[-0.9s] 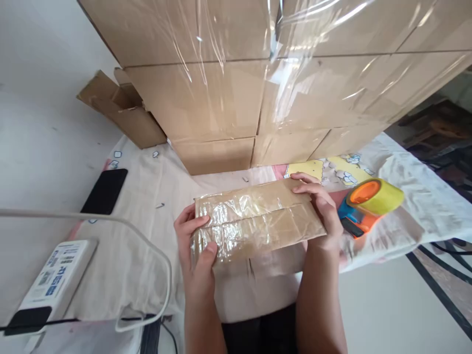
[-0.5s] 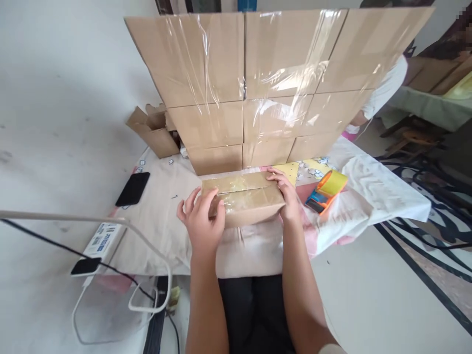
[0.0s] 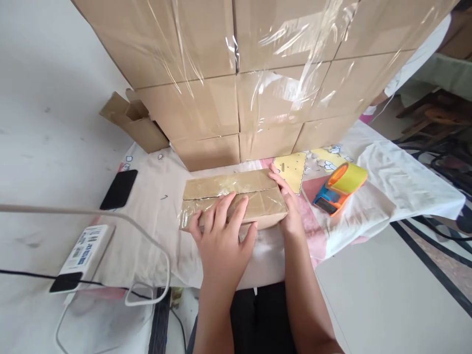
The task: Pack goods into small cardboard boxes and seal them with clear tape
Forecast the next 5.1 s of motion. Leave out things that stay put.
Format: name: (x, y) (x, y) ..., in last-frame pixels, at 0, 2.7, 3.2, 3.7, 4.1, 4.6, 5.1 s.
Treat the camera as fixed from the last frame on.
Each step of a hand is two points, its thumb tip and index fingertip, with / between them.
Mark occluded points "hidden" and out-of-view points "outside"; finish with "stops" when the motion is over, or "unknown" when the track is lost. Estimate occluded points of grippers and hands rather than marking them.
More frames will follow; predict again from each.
small cardboard box: (235, 200) (239, 239) (238, 244) (245, 252) (229, 203) (226, 221) (226, 221)
orange and blue tape dispenser with tape roll: (339, 189) (339, 189) (339, 189) (339, 189) (336, 184) (330, 187) (330, 187)
right hand: (281, 185)/(266, 175) (276, 191)/(274, 191) (276, 191)/(275, 192) (303, 205)/(301, 202) (332, 185)/(337, 179) (331, 196)/(330, 186) (330, 195)/(326, 187)

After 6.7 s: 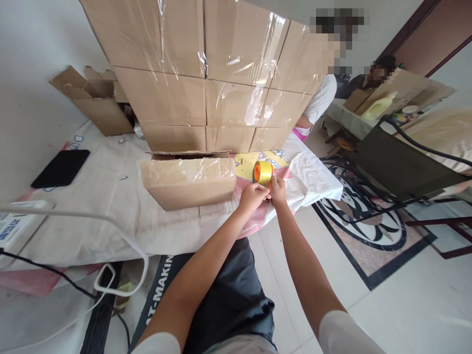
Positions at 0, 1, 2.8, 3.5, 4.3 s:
orange and blue tape dispenser with tape roll: (263, 176) (268, 177) hidden (295, 179) (298, 178)
left hand: (268, 190)/(267, 194) (277, 219)/(276, 222) (293, 227)/(290, 229) (301, 236)/(299, 232) (299, 235)/(298, 231)

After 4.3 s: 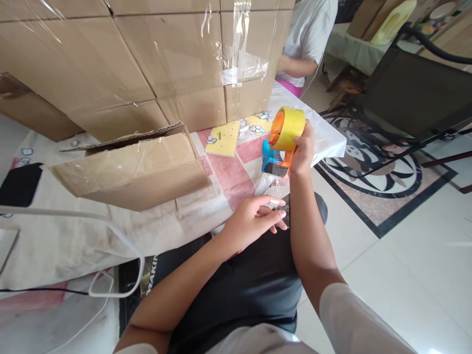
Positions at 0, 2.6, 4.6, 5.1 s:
orange and blue tape dispenser with tape roll: (283, 141) (291, 138) (280, 136) (275, 147)
left hand: (286, 213)/(287, 207) (247, 199)/(250, 201) (261, 184)/(251, 184) (257, 183)/(251, 186)
right hand: (303, 127)/(292, 131) (305, 128)/(288, 133) (307, 114)/(292, 131) (306, 119)/(281, 138)

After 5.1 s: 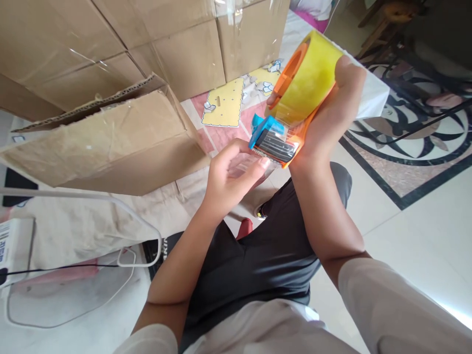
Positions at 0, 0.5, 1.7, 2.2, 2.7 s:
orange and blue tape dispenser with tape roll: (296, 98) (298, 102) (284, 108) (284, 110) (281, 111)
left hand: (269, 156)/(261, 161) (273, 158)/(261, 162) (275, 167)/(261, 155) (277, 170)/(262, 153) (267, 168)/(260, 155)
right hand: (365, 25)/(308, 79) (361, 36)/(319, 83) (327, 49)/(306, 90) (338, 37)/(301, 85) (309, 70)/(301, 86)

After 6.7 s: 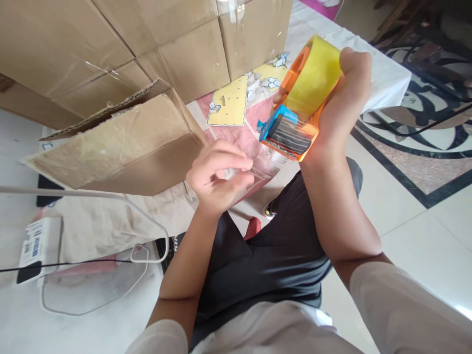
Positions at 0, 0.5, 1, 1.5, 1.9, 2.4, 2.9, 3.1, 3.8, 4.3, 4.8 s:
orange and blue tape dispenser with tape roll: (301, 98) (260, 86) (274, 92) (286, 98) (296, 102) (285, 116) (282, 118) (282, 117) (280, 121) (277, 122) (286, 115)
left hand: (250, 192)/(248, 164) (233, 153)/(226, 151) (263, 162)/(250, 151) (274, 163)/(272, 173) (269, 158)/(261, 177) (266, 158)/(258, 169) (263, 160)/(250, 172) (264, 160)/(251, 172) (264, 159)/(252, 170) (262, 158)/(253, 170) (271, 164)/(256, 176)
right hand: (347, 40)/(319, 68) (296, 16)/(272, 50) unknown

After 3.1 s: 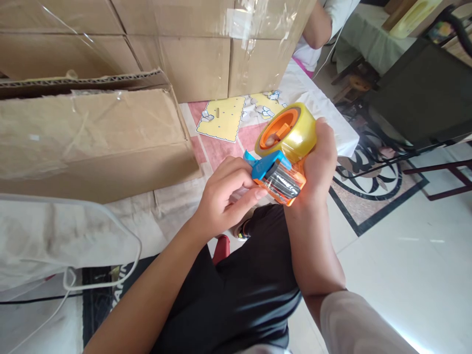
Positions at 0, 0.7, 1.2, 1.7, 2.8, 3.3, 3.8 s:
orange and blue tape dispenser with tape roll: (283, 149) (280, 152) (278, 152) (288, 148) (272, 154) (266, 156) (260, 157)
left hand: (266, 189)/(248, 199) (266, 189)/(249, 197) (265, 188)/(250, 196) (277, 198)/(255, 206) (264, 191)/(248, 197) (261, 189)/(244, 196) (261, 189)/(242, 196)
right hand: (320, 117)/(299, 123) (311, 117)/(298, 131) (309, 119)/(292, 136) (328, 114)/(302, 126) (301, 125)/(288, 130) unknown

